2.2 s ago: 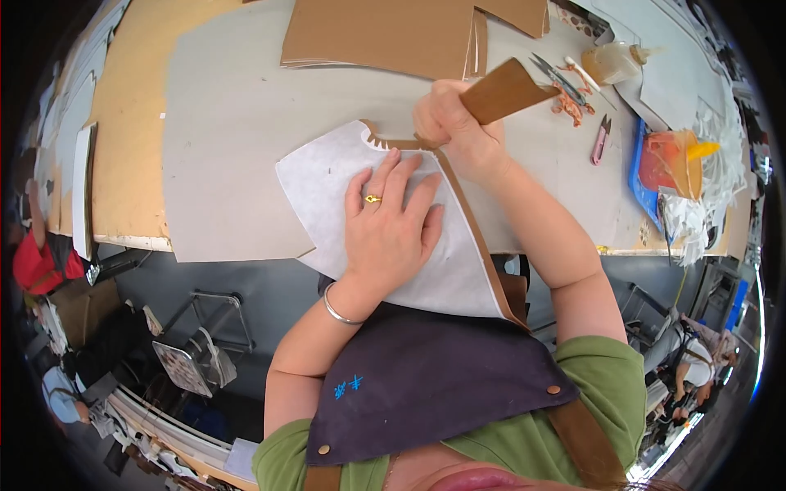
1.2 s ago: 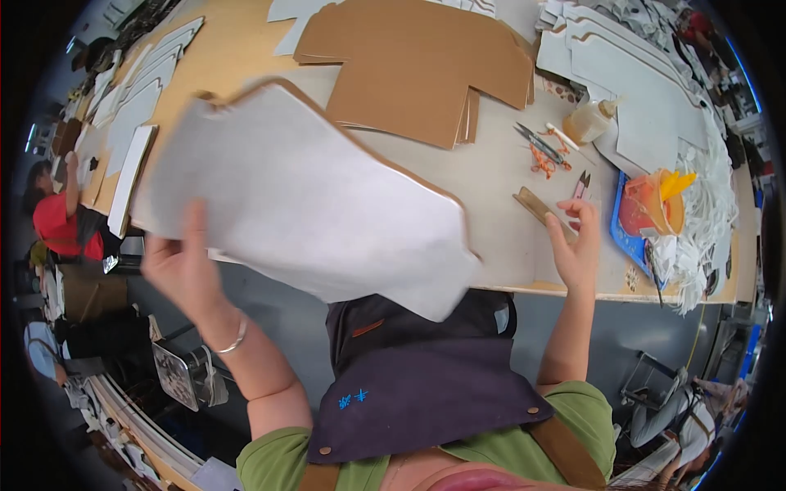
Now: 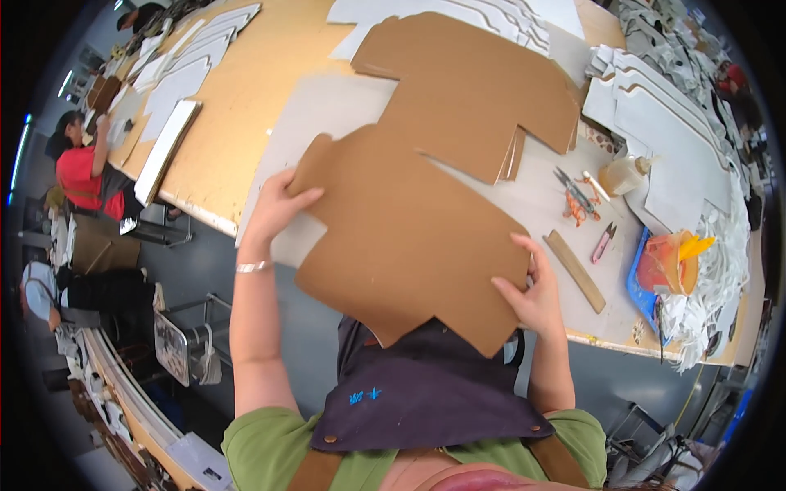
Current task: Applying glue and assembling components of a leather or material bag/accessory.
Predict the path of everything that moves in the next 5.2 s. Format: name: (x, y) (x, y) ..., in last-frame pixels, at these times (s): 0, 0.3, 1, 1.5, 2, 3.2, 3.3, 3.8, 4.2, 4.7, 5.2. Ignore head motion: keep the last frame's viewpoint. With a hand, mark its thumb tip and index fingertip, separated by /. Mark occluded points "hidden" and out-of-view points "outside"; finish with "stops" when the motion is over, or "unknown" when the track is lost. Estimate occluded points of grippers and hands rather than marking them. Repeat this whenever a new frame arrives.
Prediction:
brown T-shaped leather panel with white lining: (405, 239) (431, 125) (460, 97) (459, 86) stops
left hand: (319, 191)/(314, 177) (303, 89)/(303, 79) (374, 74)/(351, 53) (447, 278)/(474, 253) (372, 247)/(376, 218) (370, 284)/(389, 244) (371, 281)/(390, 243) (397, 262)/(405, 237) (206, 215)/(204, 200) (162, 162)/(158, 158) (164, 170)/(158, 163)
right hand: (499, 280)/(518, 235) (577, 178)/(586, 152) (544, 109)/(548, 94) (474, 187)/(471, 158) (469, 195)/(464, 170) (464, 224)/(452, 198) (459, 230)/(443, 206) (488, 235)/(459, 217) (449, 214)/(444, 175) (228, 82)/(240, 75) (238, 54)/(252, 48)

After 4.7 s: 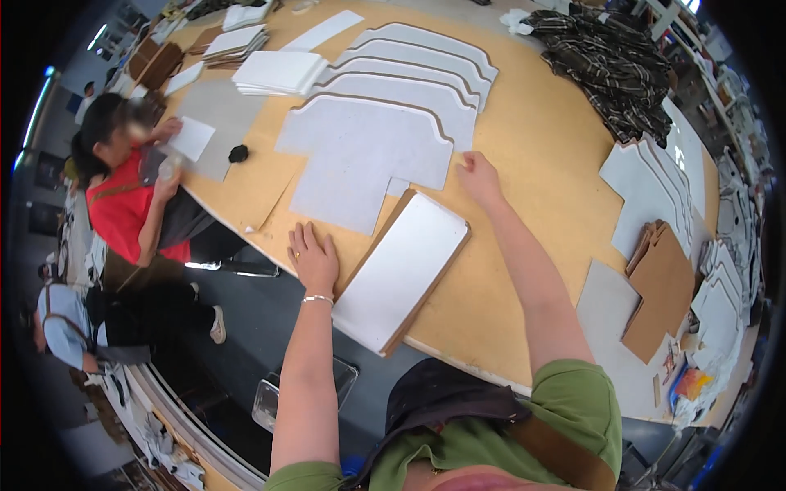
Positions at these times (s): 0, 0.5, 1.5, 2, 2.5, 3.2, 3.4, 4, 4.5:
fanned stack of white-lined T-shaped panels: (387, 117) (387, 117) (396, 103) (546, 120) (600, 291) (597, 283) stops
stack of white-lined rectangular leather panels: (402, 271) (402, 271) (402, 271) (402, 271) (402, 271) (405, 267) (407, 267) (392, 248) (395, 248)
left hand: (327, 240)/(311, 226) (329, 251)/(311, 233) (325, 255)/(307, 235) (316, 243)/(296, 228) (311, 236)/(292, 222) (374, 274)/(368, 259) (382, 278)/(373, 265) (345, 262)/(340, 242) (340, 242)/(329, 220)
right hand: (460, 168)/(469, 160) (452, 114)/(472, 114) (449, 110)/(457, 78) (588, 98)/(616, 69) (591, 374)/(609, 384) (427, 289)/(443, 291) (420, 276)/(447, 282) (473, 242)/(483, 229) (457, 290)/(482, 274)

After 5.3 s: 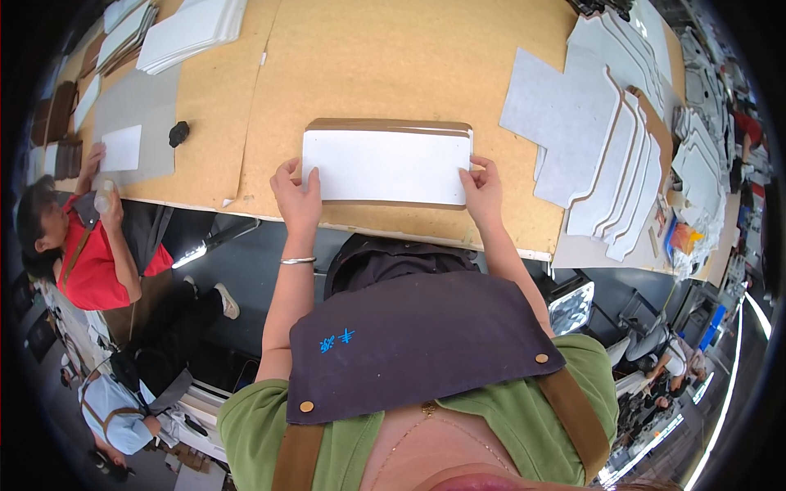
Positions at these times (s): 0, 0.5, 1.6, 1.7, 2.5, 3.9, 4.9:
left hand: (316, 171)/(300, 162) (318, 174)/(305, 167) (325, 181)/(311, 175) (326, 181)/(311, 175) (327, 182)/(312, 177) (320, 186)/(307, 179) (322, 189)/(309, 177)
right hand: (460, 172)/(469, 160) (462, 173)/(472, 165) (467, 175)/(476, 171) (467, 175)/(476, 171) (469, 174)/(475, 176) (467, 183)/(473, 181) (461, 190)/(469, 183)

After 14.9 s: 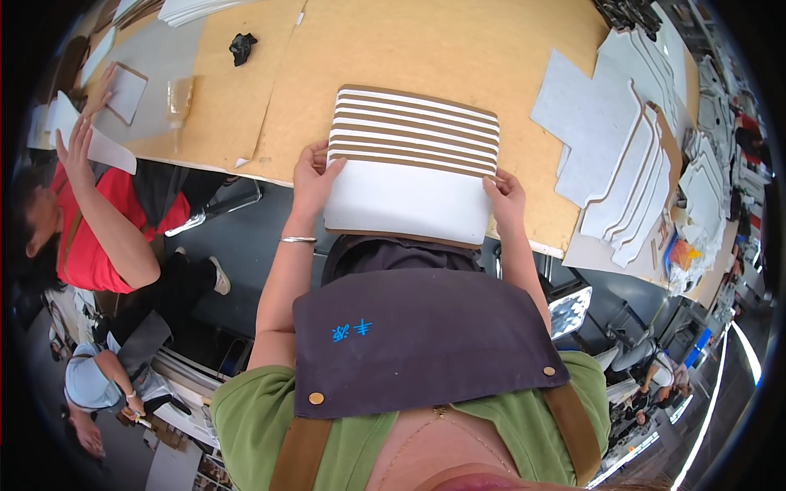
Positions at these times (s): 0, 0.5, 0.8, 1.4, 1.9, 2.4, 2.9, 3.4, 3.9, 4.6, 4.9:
stack of white-lined rectangular leather panels: (411, 166) (412, 161) (412, 161) (409, 168) (410, 166) (410, 165) (412, 161) (418, 48) stops
left hand: (343, 160)/(329, 143) (347, 159)/(334, 145) (347, 156)/(333, 145) (343, 164)/(329, 147) (345, 166)/(332, 149) (344, 165)/(333, 147) (344, 161)/(332, 147) (345, 38)/(332, 24) (341, 51)/(331, 43) (341, 67)/(324, 52) (341, 69)/(323, 53)
right hand: (485, 179)/(493, 172) (485, 176)/(492, 170) (483, 175)/(492, 171) (478, 183)/(486, 174) (479, 179)/(489, 171) (478, 180)/(491, 174) (482, 174)/(483, 171) (491, 66)/(494, 70) (484, 73)/(491, 73) (483, 86)/(492, 76) (478, 93)/(489, 83)

